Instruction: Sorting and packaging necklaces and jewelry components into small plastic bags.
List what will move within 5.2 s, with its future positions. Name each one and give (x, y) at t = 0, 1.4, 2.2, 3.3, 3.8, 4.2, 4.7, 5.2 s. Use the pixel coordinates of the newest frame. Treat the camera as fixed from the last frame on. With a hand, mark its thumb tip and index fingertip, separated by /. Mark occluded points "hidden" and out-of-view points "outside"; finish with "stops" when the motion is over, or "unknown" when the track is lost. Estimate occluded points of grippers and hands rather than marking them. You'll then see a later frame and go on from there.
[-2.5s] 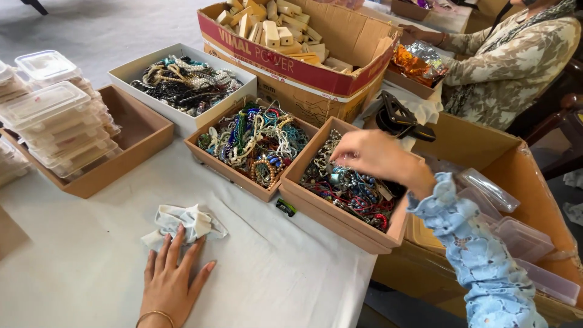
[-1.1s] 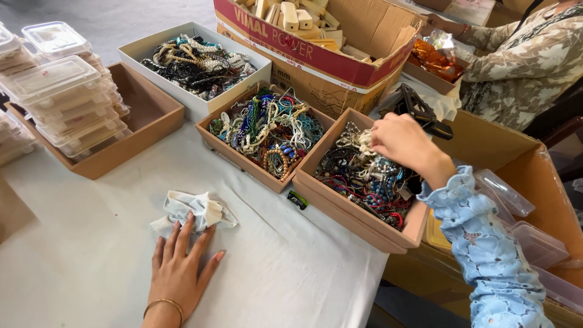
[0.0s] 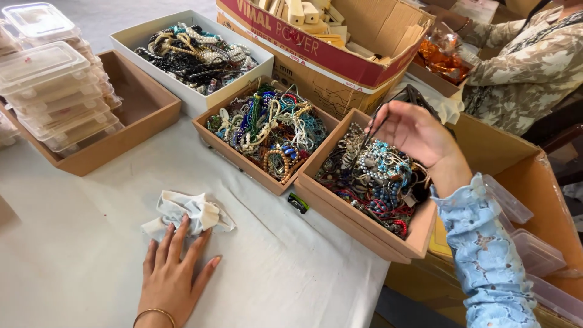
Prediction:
black beaded necklace: (366, 141) (109, 277) (54, 259) (57, 236) (50, 245) (39, 245) (56, 250) (75, 232)
left hand: (216, 261)/(208, 227) (46, 287)/(98, 233) outside outside outside outside outside outside
right hand: (391, 109)/(380, 119) (119, 193)/(74, 175) (122, 221)/(97, 206) (156, 178)/(145, 165) (147, 189)/(136, 177) (138, 188)/(125, 180) (149, 206)/(139, 197) (151, 179)/(148, 176)

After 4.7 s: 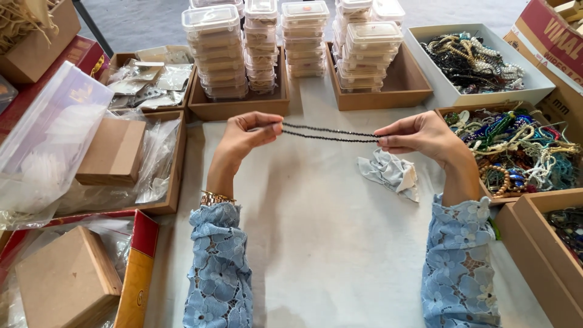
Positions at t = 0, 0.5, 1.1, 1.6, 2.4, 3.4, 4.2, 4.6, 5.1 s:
black beaded necklace: (330, 135) (338, 133) (341, 135) (341, 136) (336, 169) (342, 170) (353, 165) (339, 170) (339, 170)
crumpled white cloth: (390, 173) (390, 173) (390, 173) (390, 173) (390, 173) (388, 146) (324, 177) (368, 156) (333, 178)
left hand: (277, 126)/(279, 120) (285, 132)/(286, 130) (286, 133)/(291, 129) (289, 135)/(292, 131) (306, 182)/(299, 181) (312, 189)/(307, 186) (310, 188)/(310, 183) (314, 187)/(310, 182) (312, 187)/(306, 187)
right hand: (386, 141)/(380, 133) (395, 126)/(391, 124) (398, 134)/(394, 127) (397, 134)/(394, 127) (369, 152)/(368, 146) (389, 156)/(383, 148) (343, 183)/(326, 162) (376, 169)/(359, 155) (349, 185)/(328, 173)

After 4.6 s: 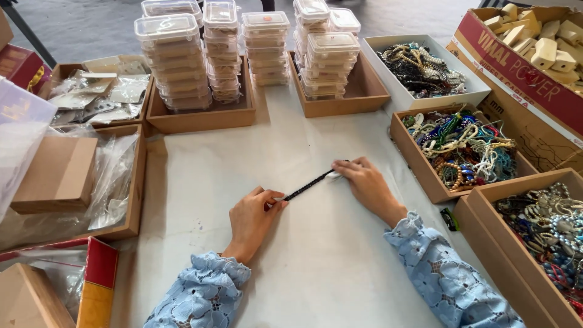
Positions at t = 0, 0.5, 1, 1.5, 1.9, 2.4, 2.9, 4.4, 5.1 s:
crumpled white cloth: (339, 173) (306, 198) (295, 203) (334, 172) (333, 175) (339, 174) (343, 178) (352, 155) (323, 175)
left hand: (286, 203)/(282, 198) (284, 203)/(278, 204) (283, 204)/(279, 203) (285, 202)/(279, 205) (284, 203)/(279, 206) (285, 205)/(283, 205) (277, 204)/(280, 199) (282, 204)/(277, 176) (282, 204)/(277, 181)
right hand: (347, 180)/(330, 168) (321, 199)/(300, 188) (313, 199)/(295, 186) (343, 175)/(331, 163) (345, 178)/(330, 168) (350, 174)/(345, 165) (352, 178)/(347, 170) (353, 161)/(353, 155) (331, 173)/(330, 168)

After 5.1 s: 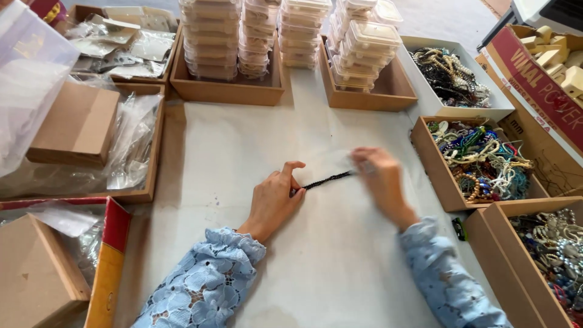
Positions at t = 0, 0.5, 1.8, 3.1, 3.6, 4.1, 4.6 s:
crumpled white cloth: (363, 167) (375, 163) (327, 193) (326, 191) (384, 159) (382, 169) (388, 163)
left hand: (302, 189)/(301, 165) (302, 189)/(302, 177) (301, 191)/(300, 179) (302, 191)/(301, 174) (303, 192)/(302, 182) (303, 191)/(299, 188) (304, 190)/(302, 187)
right hand: (355, 166)/(355, 160) (379, 166)/(369, 157) (320, 193)/(314, 180) (322, 191)/(315, 178) (385, 163)/(375, 158) (375, 172)/(373, 166) (384, 166)/(375, 159)

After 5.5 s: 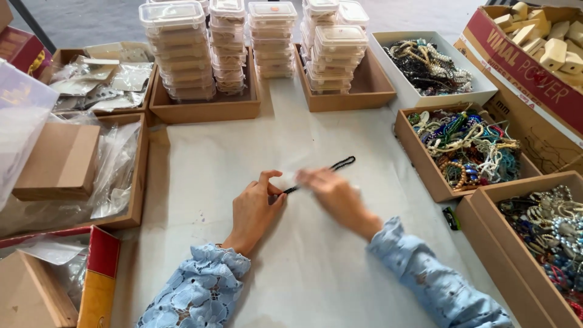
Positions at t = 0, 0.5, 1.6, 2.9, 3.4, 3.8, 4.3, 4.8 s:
crumpled white cloth: (305, 178) (334, 156) (350, 167) (358, 162) (331, 174) (306, 194) (361, 155) (365, 161)
left hand: (283, 195)/(279, 176) (283, 195)/(280, 178) (283, 196)/(280, 180) (283, 196)/(280, 180) (283, 195)/(279, 179) (282, 195)/(279, 178) (285, 195)/(281, 184) (283, 193)/(283, 191)
right hand: (319, 187)/(302, 174) (345, 169)/(331, 159) (353, 171)/(340, 160) (359, 169)/(349, 157) (334, 180)/(322, 171) (312, 196)/(294, 183) (360, 161)/(350, 150) (362, 163)/(360, 156)

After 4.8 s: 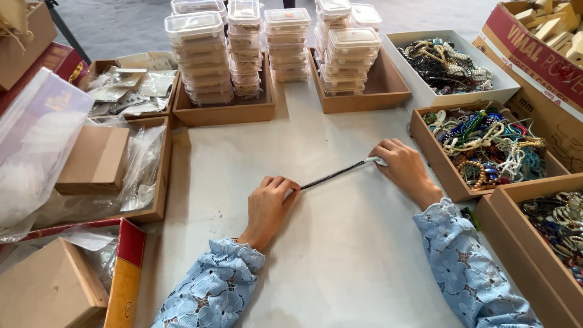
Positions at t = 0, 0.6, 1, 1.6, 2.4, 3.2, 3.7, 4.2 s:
black beaded necklace: (333, 175) (337, 174) (335, 178) (330, 182) (316, 173) stops
crumpled white cloth: (377, 161) (316, 194) (392, 157) (402, 163) stops
left hand: (296, 192)/(296, 189) (298, 196)/(294, 194) (300, 197)/(295, 197) (300, 197)/(299, 193) (311, 143)/(311, 141) (318, 153)/(315, 155) (317, 142)/(318, 150) (311, 133)/(315, 140)
right hand: (374, 164)/(373, 157) (328, 198)/(307, 185) (396, 161)/(386, 152) (320, 192)/(319, 184) (318, 147)/(318, 145) (324, 148)/(325, 145) (323, 143)/(326, 143) (320, 142)/(316, 145)

